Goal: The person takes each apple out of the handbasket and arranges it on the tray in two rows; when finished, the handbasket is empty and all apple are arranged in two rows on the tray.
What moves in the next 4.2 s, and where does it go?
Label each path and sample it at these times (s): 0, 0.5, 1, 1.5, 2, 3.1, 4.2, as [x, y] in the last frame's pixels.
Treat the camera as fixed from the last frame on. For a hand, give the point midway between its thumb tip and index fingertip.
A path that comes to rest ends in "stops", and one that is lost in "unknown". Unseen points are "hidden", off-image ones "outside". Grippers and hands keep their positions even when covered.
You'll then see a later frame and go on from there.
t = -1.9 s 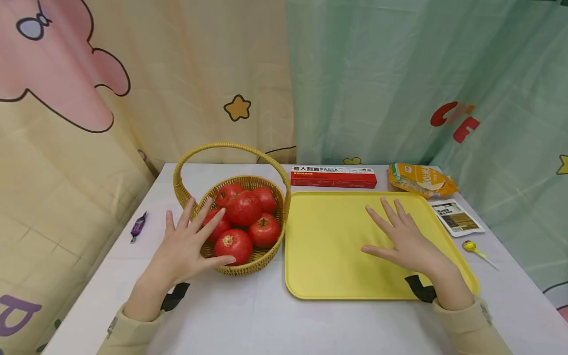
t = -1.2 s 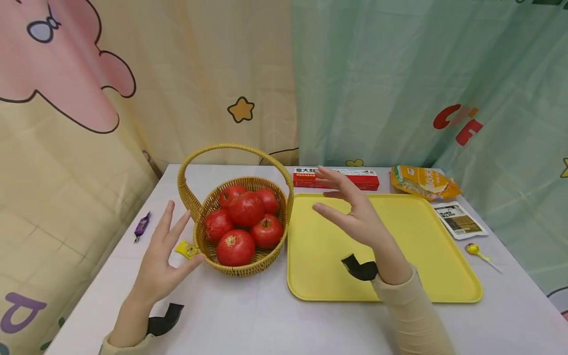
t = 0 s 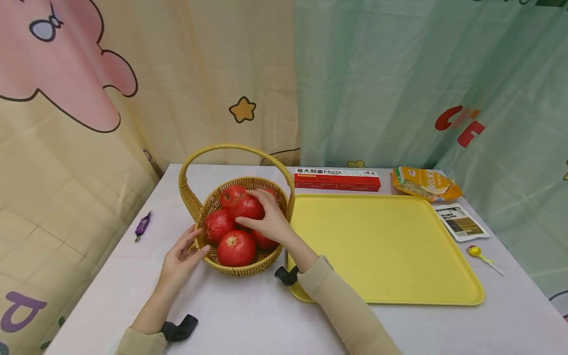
red apple: [247, 209] [247, 209] [247, 211] [326, 183] [328, 199] [325, 210] [325, 210]
right hand: [239, 205] [239, 207] [239, 213] [329, 185] [325, 197] [307, 179] [223, 250]

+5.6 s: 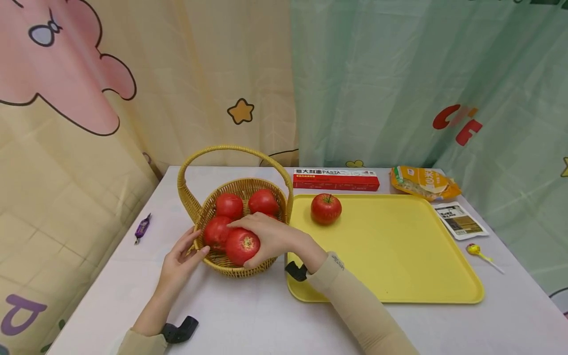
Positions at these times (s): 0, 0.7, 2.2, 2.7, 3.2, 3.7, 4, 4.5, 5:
red apple: [242, 246] [338, 210] [366, 210] stops
red apple: [266, 231] [266, 231] [266, 231] [266, 231] [266, 231] [258, 239] [257, 242] [264, 229] [383, 184]
right hand: [233, 247] [330, 206] [362, 188] [267, 206] [245, 223] [245, 235] [244, 243] [255, 231] [375, 179]

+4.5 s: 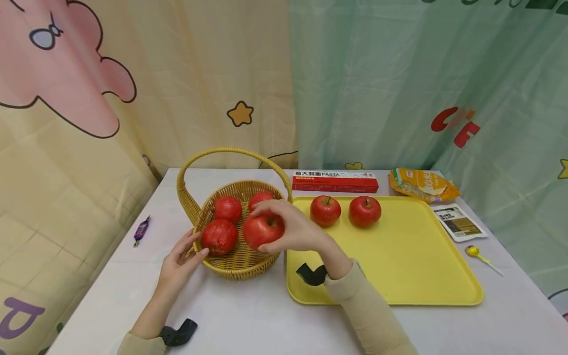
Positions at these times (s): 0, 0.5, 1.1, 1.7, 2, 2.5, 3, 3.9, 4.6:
red apple: [264, 230] [382, 185] [408, 203] [403, 209] stops
right hand: [255, 233] [374, 180] [404, 194] [406, 186] [401, 161] [265, 195] [224, 222] [219, 239] [224, 242]

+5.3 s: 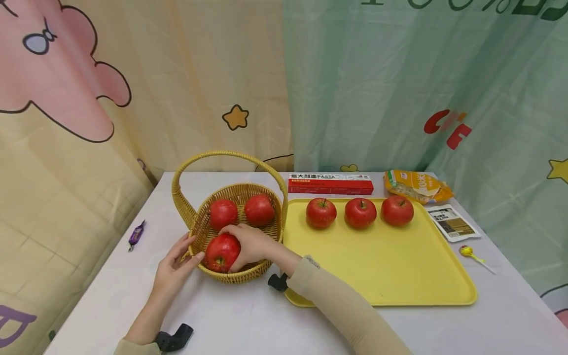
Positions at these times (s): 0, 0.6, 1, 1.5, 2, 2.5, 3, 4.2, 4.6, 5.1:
red apple: [223, 253] [297, 231] [326, 256] [318, 264] stops
red apple: [259, 210] [259, 210] [259, 210] [259, 210] [259, 210] [259, 210] [250, 210] [237, 242] [312, 233] [369, 250]
right hand: [221, 253] [295, 231] [326, 254] [322, 240] [254, 202] [243, 197] [243, 205] [230, 243] [310, 233] [367, 250]

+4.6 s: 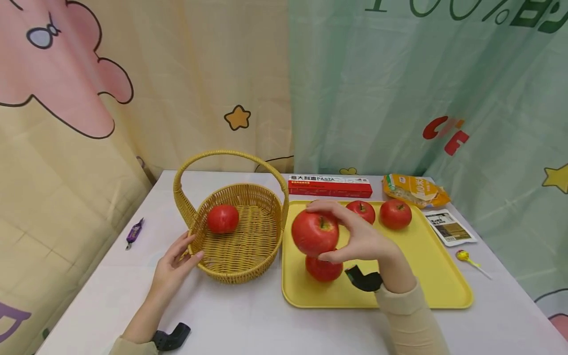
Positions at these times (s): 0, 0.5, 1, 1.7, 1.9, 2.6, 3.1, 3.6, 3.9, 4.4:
red apple: [315, 233] [369, 252] [367, 263] [371, 261] stops
red apple: [223, 219] [223, 219] [223, 219] [223, 219] [223, 219] [223, 219] [223, 219] [224, 225] [224, 221] [375, 212]
right hand: [311, 233] [366, 252] [364, 253] [241, 206] [221, 202] [213, 195] [210, 203] [210, 220] [214, 224] [365, 215]

